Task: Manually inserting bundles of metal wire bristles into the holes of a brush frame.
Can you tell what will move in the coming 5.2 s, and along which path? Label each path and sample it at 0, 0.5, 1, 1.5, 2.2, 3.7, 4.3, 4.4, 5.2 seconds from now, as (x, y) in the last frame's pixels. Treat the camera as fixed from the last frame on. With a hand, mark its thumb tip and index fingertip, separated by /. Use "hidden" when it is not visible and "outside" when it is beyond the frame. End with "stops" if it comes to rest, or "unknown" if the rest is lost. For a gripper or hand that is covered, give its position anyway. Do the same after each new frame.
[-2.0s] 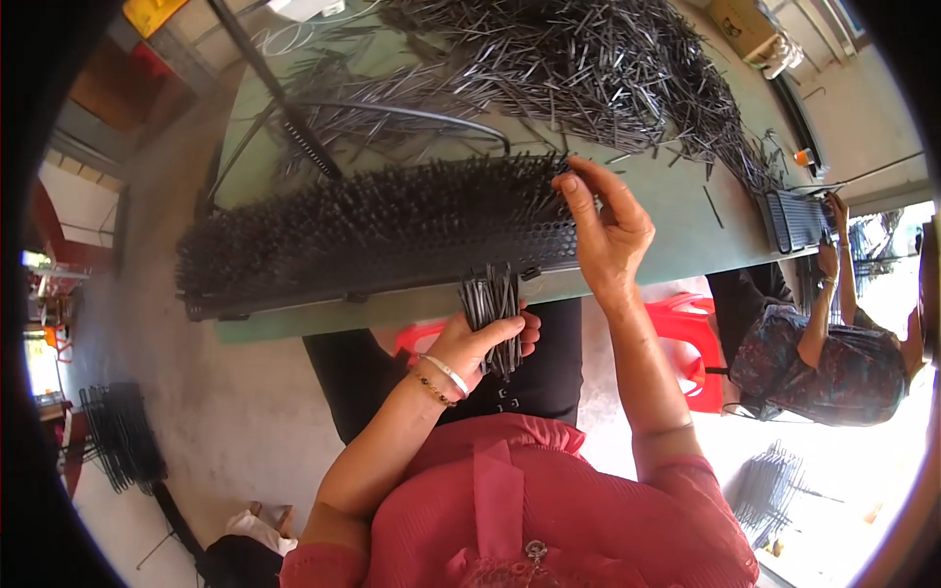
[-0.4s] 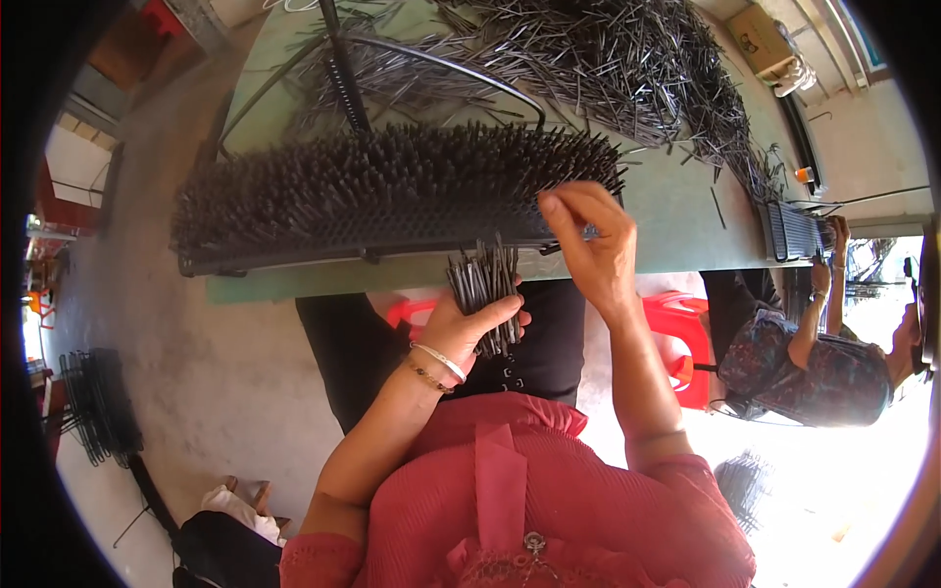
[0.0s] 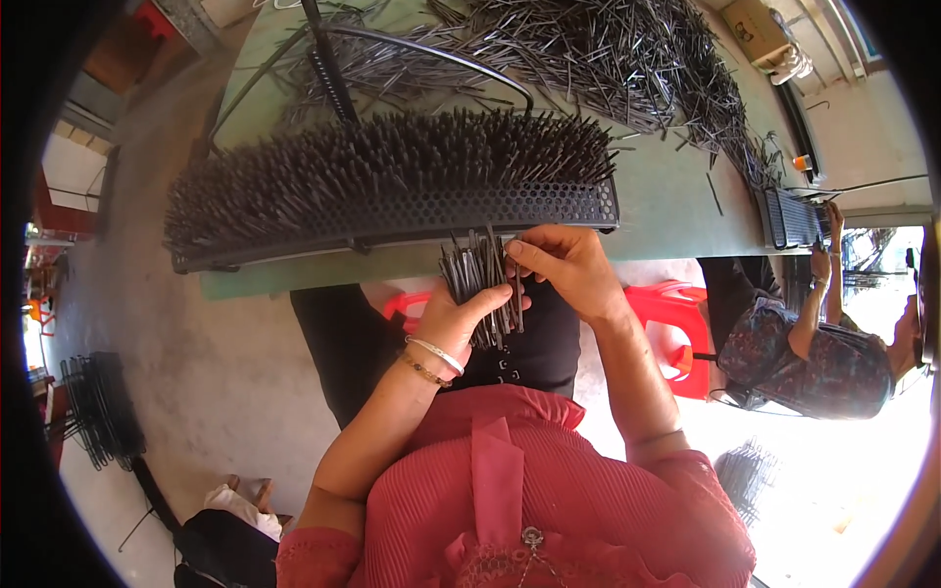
bundle of dark wire bristles: (481, 287) (484, 278) (485, 277) (486, 285) (490, 279) (497, 284) (504, 273) (517, 273) (519, 264)
dark U-shaped wire bristle: (518, 291) (544, 257) hidden hidden hidden hidden hidden hidden hidden
left hand: (506, 288)/(510, 270) (509, 270)/(512, 260) (513, 278)/(516, 266) (515, 288)/(516, 273) (523, 283)/(523, 270) (521, 290)/(525, 278) (535, 282)/(539, 268) (548, 286)/(551, 274) (550, 270)/(550, 266)
right hand: (514, 249)/(511, 253) (564, 216)/(556, 206) (576, 152)/(576, 139) (548, 179)/(548, 161) (530, 223)/(536, 208) (565, 174)/(572, 151) (570, 214)/(571, 196) (559, 235)/(549, 226) (591, 229)/(577, 232)

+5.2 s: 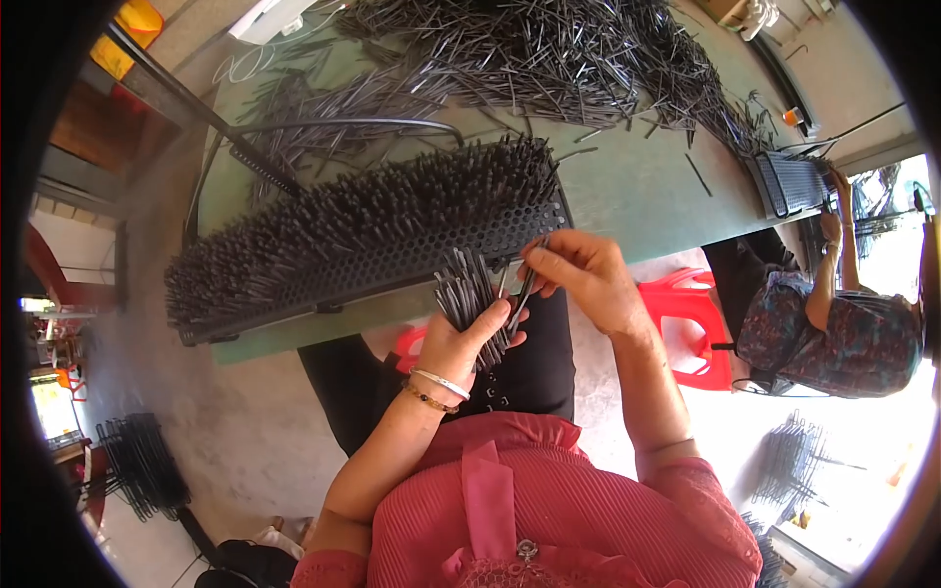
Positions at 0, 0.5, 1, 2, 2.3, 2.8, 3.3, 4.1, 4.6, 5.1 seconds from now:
bundle of dark wire bristles: (472, 303) (467, 308) (465, 309) (462, 311) (462, 313) (462, 316) (464, 312) (463, 313) (440, 313) (392, 335)
dark U-shaped wire bristle: (525, 285) (540, 171) hidden hidden hidden hidden hidden hidden hidden hidden
left hand: (502, 304)/(506, 298) (492, 306)/(495, 295) (491, 313)/(493, 293) (489, 319)/(492, 294) (489, 321)/(494, 299) (485, 324)/(491, 305) (488, 322)/(493, 303) (484, 320)/(493, 306) (464, 319)/(474, 302) (410, 335)/(419, 317)
right hand: (536, 255)/(526, 260) (544, 181)/(542, 166) (528, 193)/(530, 170) (543, 189)/(550, 144) (535, 195)/(536, 155) (534, 193)/(532, 168) (511, 216)/(517, 200) (516, 210)/(517, 197) (465, 277)/(471, 261) (418, 252)/(415, 227)

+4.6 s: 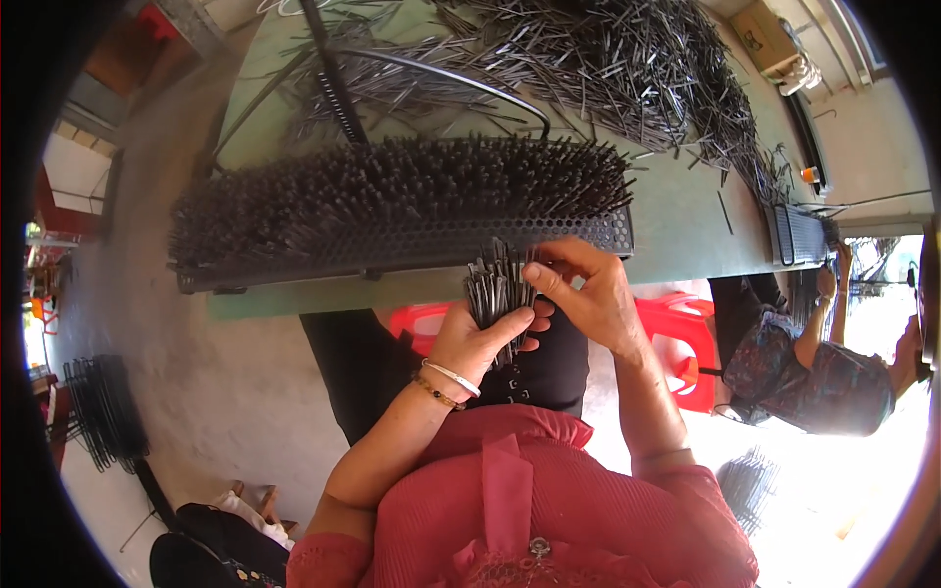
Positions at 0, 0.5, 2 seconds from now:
bundle of dark wire bristles: (500, 300) (441, 315) (399, 325)
left hand: (527, 309)/(534, 294) (465, 318)/(472, 300) (420, 328)/(435, 316)
right hand: (539, 269)/(542, 253) (510, 236)/(508, 209) (342, 220)/(326, 198)

